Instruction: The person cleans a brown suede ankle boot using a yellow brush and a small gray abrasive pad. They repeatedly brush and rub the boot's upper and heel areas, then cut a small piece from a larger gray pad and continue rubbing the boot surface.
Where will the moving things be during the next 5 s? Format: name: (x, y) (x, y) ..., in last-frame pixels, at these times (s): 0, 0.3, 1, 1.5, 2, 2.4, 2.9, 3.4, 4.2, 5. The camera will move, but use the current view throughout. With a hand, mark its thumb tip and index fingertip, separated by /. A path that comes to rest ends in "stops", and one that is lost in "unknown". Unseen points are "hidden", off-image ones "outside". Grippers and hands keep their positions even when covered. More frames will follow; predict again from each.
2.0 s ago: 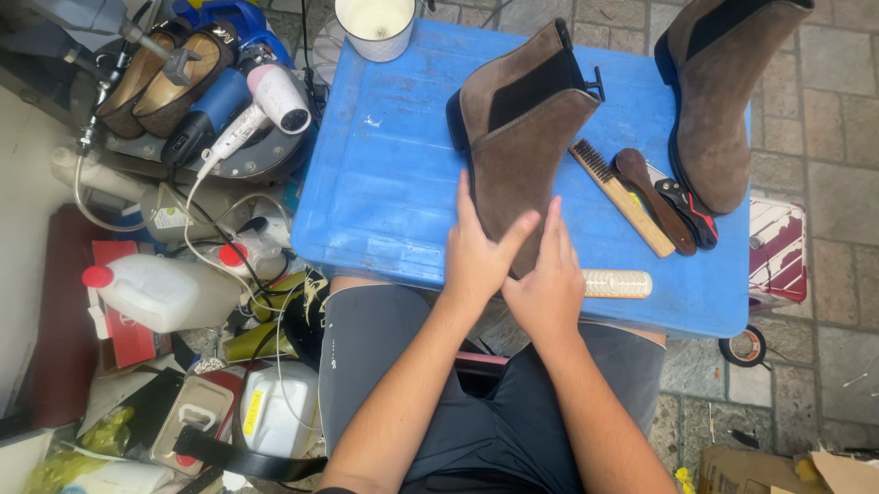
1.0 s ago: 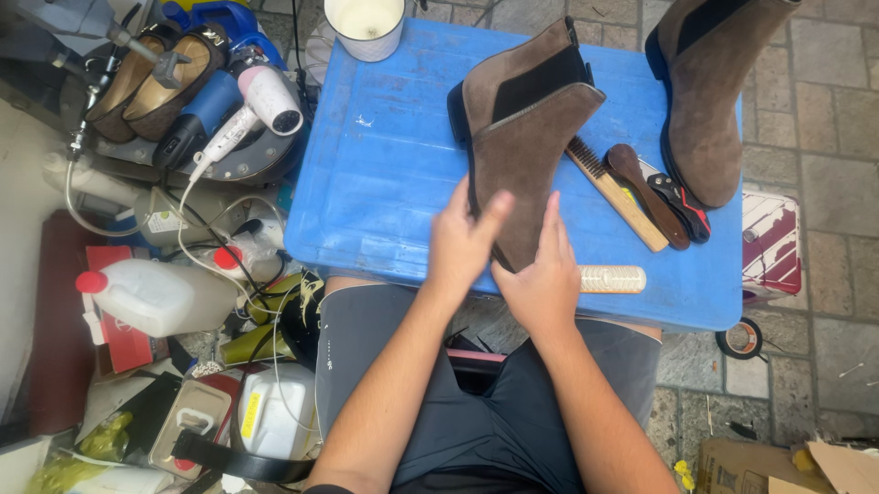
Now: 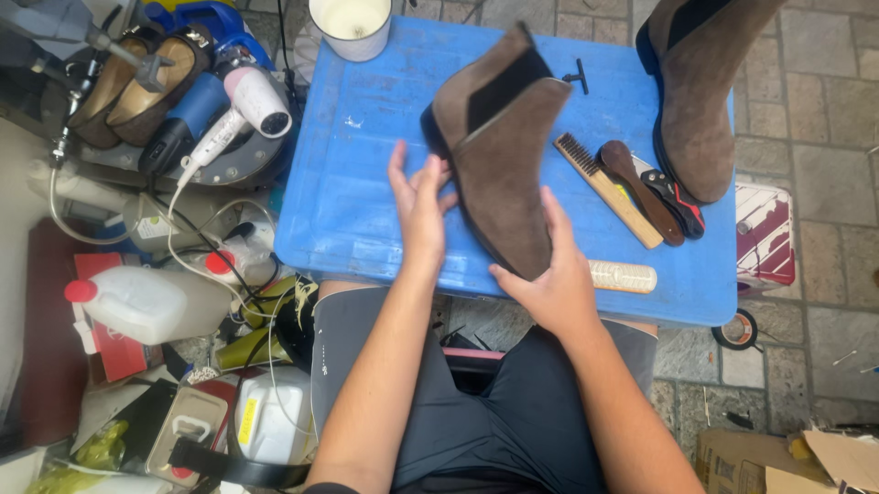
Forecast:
brown suede ankle boot: (497, 154) (485, 157) (459, 176) (466, 188) (456, 201) (448, 206) (462, 182) (468, 177) (474, 158) (475, 147)
yellow brush with white bristles: (619, 276) (619, 276) (619, 276) (619, 276) (620, 276) (567, 276) (566, 258) (581, 222) (543, 231) (508, 201)
left hand: (434, 158)/(407, 140) (441, 130)/(390, 96) (426, 122)/(403, 89) (421, 128)/(402, 94) (393, 148)/(389, 112) (384, 148)/(385, 129) (407, 114)/(397, 113) (416, 107)/(402, 105) (431, 91)/(407, 101) (434, 89)/(421, 92)
right hand: (492, 270)/(547, 189) (510, 286)/(525, 197) (503, 310)/(497, 264) (568, 301)/(581, 259) (617, 275)/(620, 244) (544, 281)/(559, 251) (546, 273)/(555, 251) (565, 238)/(569, 212) (524, 255)/(538, 213) (510, 248)/(494, 215)

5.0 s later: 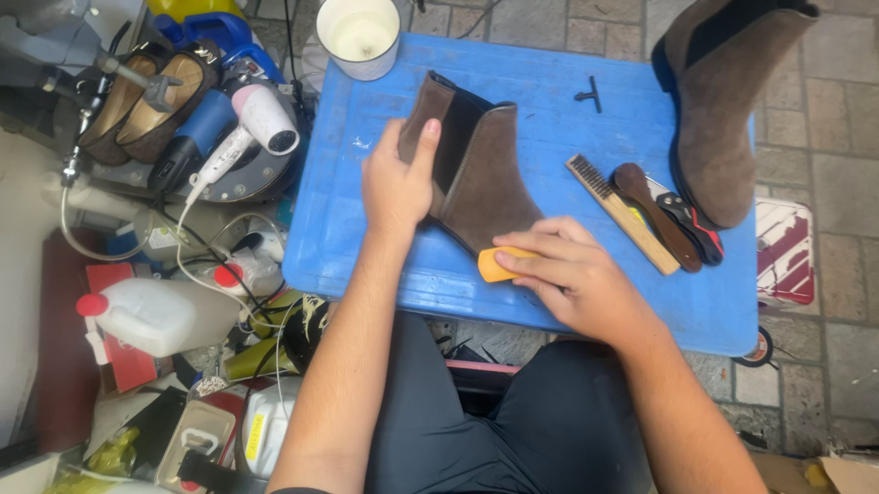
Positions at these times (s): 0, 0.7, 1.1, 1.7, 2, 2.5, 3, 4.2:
brown suede ankle boot: (478, 178) (491, 176) (471, 270) (474, 272) (464, 272) (476, 270) stops
yellow brush with white bristles: (510, 263) (515, 260) (457, 329) (526, 234) (496, 271) (568, 216) (534, 237) (526, 237)
left hand: (435, 123)/(422, 123) (460, 115)/(436, 118) (503, 194)/(480, 175) (501, 176)/(489, 171) (503, 175)/(486, 171) (501, 178)/(487, 172) (504, 178)/(488, 172) (500, 170)/(477, 168)
right hand: (514, 286)/(497, 254) (527, 292)/(517, 255) (454, 362)/(454, 324) (520, 258)/(529, 226) (492, 299)/(498, 263) (556, 230)/(574, 204) (528, 254)/(538, 228) (519, 244)/(531, 224)

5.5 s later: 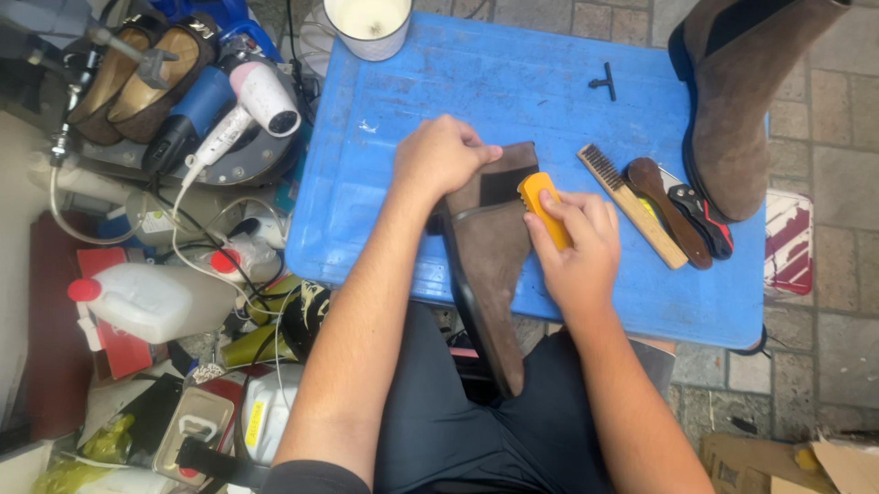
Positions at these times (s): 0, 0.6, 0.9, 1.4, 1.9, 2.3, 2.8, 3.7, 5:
brown suede ankle boot: (486, 255) (487, 253) (487, 253) (485, 254) (478, 252) (485, 243) (495, 243) (491, 249) (494, 221)
yellow brush with white bristles: (545, 210) (543, 215) (558, 241) (528, 237) (512, 235) (519, 282) (554, 221) (505, 231) (491, 249)
left hand: (499, 152)/(478, 155) (499, 150)/(479, 150) (500, 149)/(478, 151) (498, 147)/(477, 150) (496, 145)/(476, 148) (492, 142)/(473, 145) (490, 139)/(474, 143) (494, 135)/(473, 147) (482, 133)/(466, 141)
right hand: (533, 219)/(546, 198) (532, 225)/(546, 212) (555, 259)/(571, 243) (517, 253)/(527, 233) (500, 246)/(509, 227) (513, 297)/(519, 275) (555, 233)/(564, 216) (493, 238)/(507, 224) (481, 268)/(488, 246)

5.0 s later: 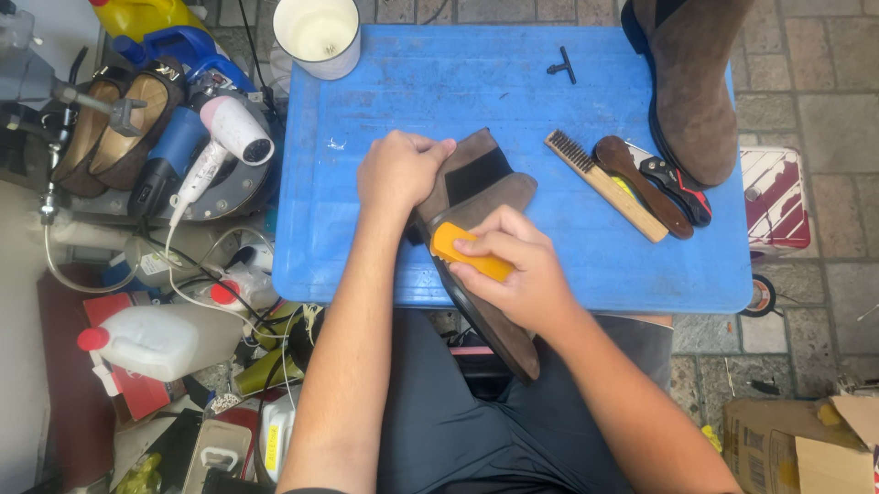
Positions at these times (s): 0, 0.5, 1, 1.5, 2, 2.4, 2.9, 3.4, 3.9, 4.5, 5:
brown suede ankle boot: (475, 226) (476, 245) (477, 254) (477, 260) (477, 258) (475, 252) (457, 255) (448, 194) (453, 198) (458, 192) (453, 183)
yellow brush with white bristles: (470, 252) (572, 195) (521, 217) (476, 220) (488, 207) (512, 213) (513, 198) (568, 248) (566, 253) (548, 224) (495, 230)
left hand: (451, 144)/(439, 153) (456, 146)/(446, 152) (456, 150)/(444, 155) (457, 156)/(440, 163) (457, 155)/(440, 162) (455, 147)/(443, 152) (439, 156)/(429, 150) (358, 103)/(382, 99) (371, 156)/(351, 126) (410, 115)/(366, 140) (406, 122)/(381, 130)
right hand: (462, 272)/(466, 250) (555, 197)/(572, 188) (505, 228)/(512, 208) (466, 239)/(462, 212) (479, 229)/(477, 206) (497, 222)/(506, 203) (504, 212)/(514, 192) (577, 257)/(584, 234) (575, 263)/(581, 241) (558, 225)/(551, 209) (509, 244)/(497, 220)

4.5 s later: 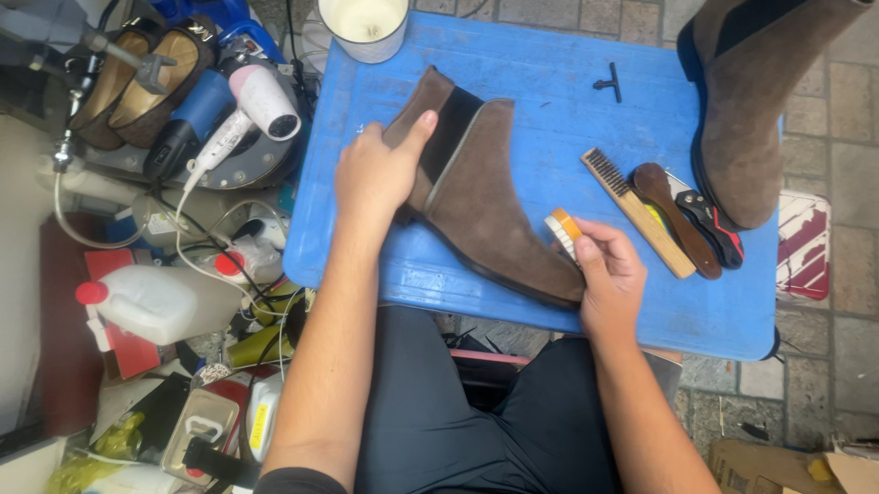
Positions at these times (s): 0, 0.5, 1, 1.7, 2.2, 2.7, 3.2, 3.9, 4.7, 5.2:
brown suede ankle boot: (477, 196) (472, 186) (475, 188) (478, 206) (457, 232) (465, 226) (468, 229) (465, 216) (464, 217) (457, 214)
yellow brush with white bristles: (567, 237) (514, 242) (546, 267) (555, 235) (497, 225) (500, 281) (528, 150) (480, 247) (491, 263) (487, 252)
left hand: (434, 113)/(386, 134) (429, 121)/(402, 125) (430, 117)/(401, 124) (436, 128)/(413, 128) (444, 138)/(427, 128) (448, 141)/(429, 146) (446, 137)/(428, 136) (448, 130)/(428, 132) (447, 131)/(425, 137) (439, 127)/(419, 135)
right hand: (579, 240)/(573, 221) (526, 257)/(517, 232) (561, 288)/(548, 269) (557, 258)/(550, 227) (500, 249)/(494, 223) (500, 305)/(488, 272) (514, 172)/(523, 141) (495, 261)/(482, 246) (505, 274)/(492, 265) (498, 271)/(491, 261)

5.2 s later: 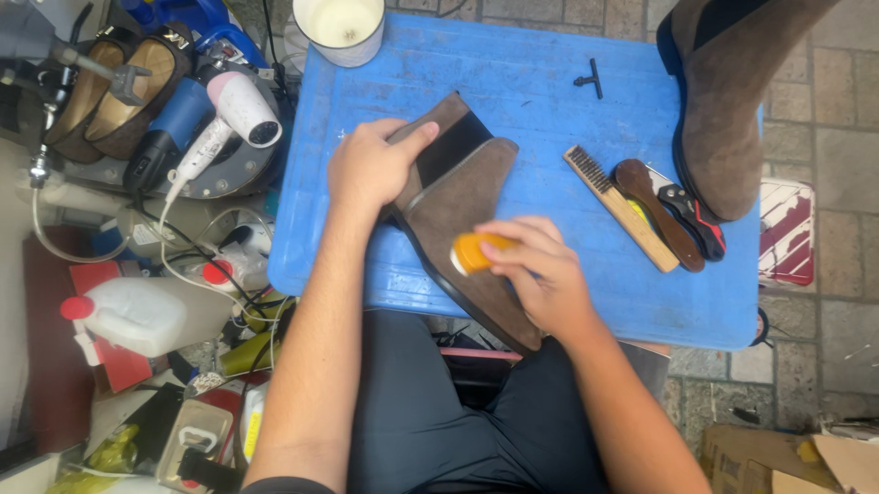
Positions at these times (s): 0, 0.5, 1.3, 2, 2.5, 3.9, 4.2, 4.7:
brown suede ankle boot: (453, 214) (451, 223) (439, 202) (441, 201) (442, 191) (447, 237) (447, 243) (473, 200)
yellow brush with white bristles: (483, 251) (538, 336) (548, 254) (552, 261) (542, 285) (508, 309) (515, 285) (567, 263)
left hand: (436, 127)/(415, 135) (426, 125)/(413, 132) (370, 131)/(367, 122) (378, 126)/(368, 125) (386, 110)/(376, 118) (375, 172)/(388, 154) (315, 165)/(375, 165) (376, 97)/(399, 136)
right hand: (495, 270)/(487, 260) (534, 362)/(534, 335) (539, 268)/(542, 245) (541, 278)/(547, 258) (538, 296)/(543, 276) (512, 334)/(508, 319) (514, 307)/(515, 294) (567, 287)/(579, 251)

